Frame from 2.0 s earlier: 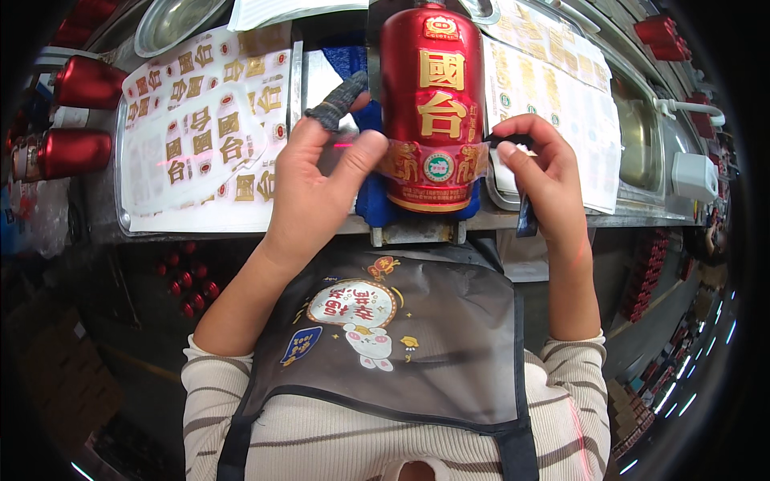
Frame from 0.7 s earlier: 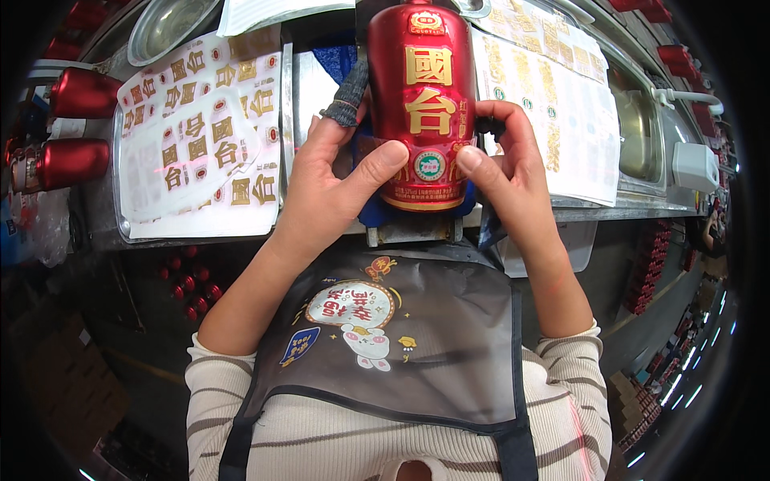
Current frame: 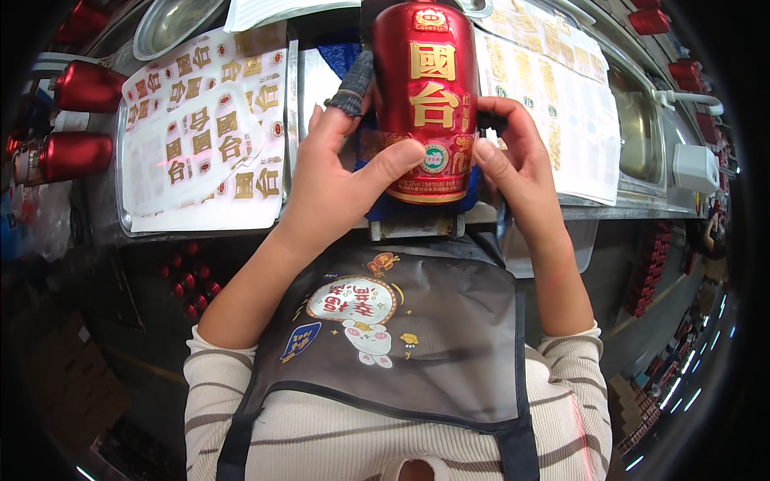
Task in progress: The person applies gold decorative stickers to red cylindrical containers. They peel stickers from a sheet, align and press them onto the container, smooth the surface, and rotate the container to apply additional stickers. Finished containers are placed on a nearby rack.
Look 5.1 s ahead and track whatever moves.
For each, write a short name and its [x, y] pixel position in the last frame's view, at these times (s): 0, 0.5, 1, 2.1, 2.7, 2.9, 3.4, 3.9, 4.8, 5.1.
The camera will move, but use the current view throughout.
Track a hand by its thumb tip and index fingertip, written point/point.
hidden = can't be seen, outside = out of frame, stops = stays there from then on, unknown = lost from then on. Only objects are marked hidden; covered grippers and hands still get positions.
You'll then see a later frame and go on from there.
red bottle with gold characters: [426, 102] [426, 101] [428, 101] [424, 96] [421, 98] [420, 98] [409, 97] [422, 95] stops
gold dragon sticker strip with green emblem: [433, 156] [431, 154] [434, 153] [436, 156] [418, 160] [413, 157] [407, 158] [416, 156] [441, 156] [442, 155]
blue scraper: [502, 222] [494, 236] [494, 233] [486, 170] [469, 239] [464, 242] [488, 195] [486, 173] [474, 222] [505, 194]
left hand: [419, 155]/[383, 90] [408, 177]/[387, 112] [408, 176]/[383, 105] [429, 153]/[392, 95] [422, 205]/[396, 122] [415, 202]/[388, 113] [408, 198]/[380, 115] [419, 197]/[385, 108] [432, 151]/[402, 127] [438, 156]/[403, 130]
right hand: [467, 147]/[475, 102] [457, 178]/[477, 107] [465, 172]/[480, 107] [483, 159]/[499, 142] [470, 227]/[460, 144] [462, 233]/[454, 143] [478, 180]/[485, 155] [492, 147]/[495, 140] [459, 152]/[482, 145] [512, 144]/[507, 142]

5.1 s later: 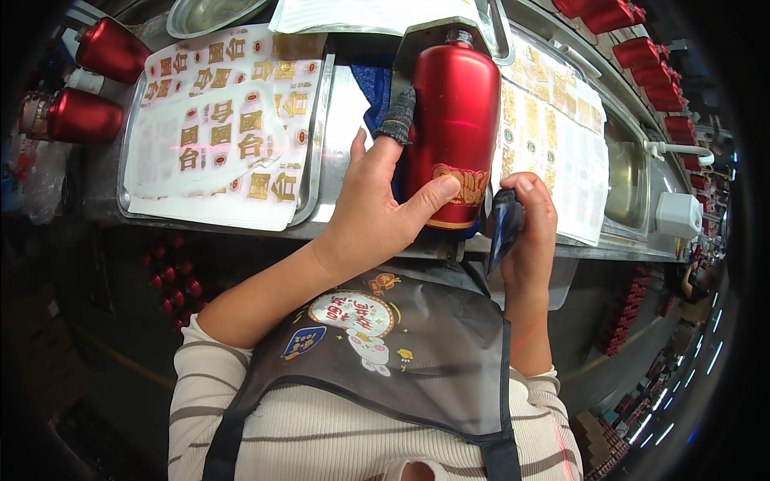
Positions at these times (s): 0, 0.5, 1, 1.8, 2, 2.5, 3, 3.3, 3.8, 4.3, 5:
gold dragon sticker strip with green emblem: [462, 185] [460, 183] [458, 177] [458, 177] [467, 187] [459, 186] [448, 188] [444, 187] [460, 182] [467, 186] [474, 193]
blue scraper: [503, 226] [505, 211] [422, 199] [522, 122] [495, 228] [469, 238] [464, 236] [454, 249] [487, 247] [492, 260] [492, 271]
left hand: [454, 185]/[423, 157] [450, 182]/[432, 148] [393, 157]/[387, 124] [416, 222]/[408, 140] [439, 224]/[454, 138] [432, 223]/[430, 122] [415, 215]/[421, 141] [435, 230]/[438, 151] [438, 189]/[399, 111] [446, 176]/[414, 119] [449, 176]/[414, 124]
right hand: [516, 183]/[510, 180] [486, 207]/[513, 190] [435, 225]/[417, 202] [498, 145]/[507, 129] [489, 202]/[498, 193] [485, 215]/[490, 209] [485, 221]/[493, 212] [466, 237]/[477, 229] [486, 175]/[475, 185] [471, 195]/[473, 183] [482, 208]/[490, 205]

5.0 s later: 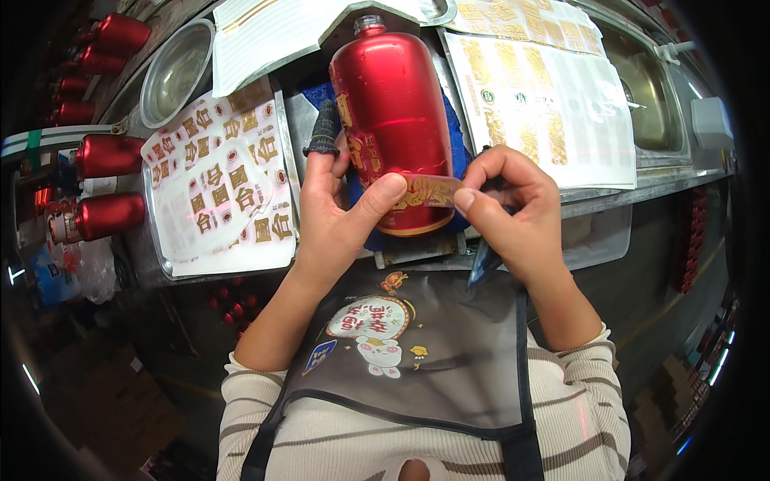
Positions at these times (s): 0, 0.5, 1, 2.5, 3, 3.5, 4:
gold dragon sticker strip with green emblem: [420, 191] [416, 185] [403, 185] [403, 188] [410, 185] [402, 185] [402, 184]
blue scraper: [484, 260] [483, 253] [474, 244] [503, 183] [481, 197] [486, 187] [482, 172]
left hand: [402, 176]/[365, 130] [420, 178]/[367, 137] [438, 186]/[375, 139] [430, 228]/[356, 130] [437, 222]/[373, 132] [422, 215]/[355, 124] [430, 214]/[377, 130]
right hand: [457, 194]/[465, 188] [447, 182]/[457, 186] [437, 168]/[455, 164] [508, 139]/[498, 136] [479, 167]/[493, 155] [481, 167]/[496, 153] [476, 177]/[491, 160]

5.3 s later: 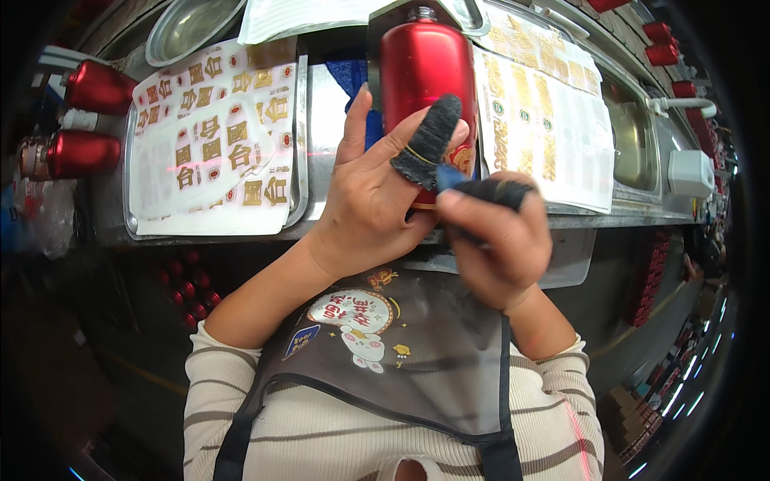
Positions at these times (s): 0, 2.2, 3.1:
red bottle with gold characters: [428, 102] [423, 104] [412, 100]
gold dragon sticker strip with green emblem: [457, 161] [421, 158] [401, 142]
left hand: [431, 197]/[452, 130] [413, 204]/[408, 170] outside/[332, 7]
right hand: [456, 223]/[452, 206] [439, 209]/[444, 187] [402, 186]/[454, 100]

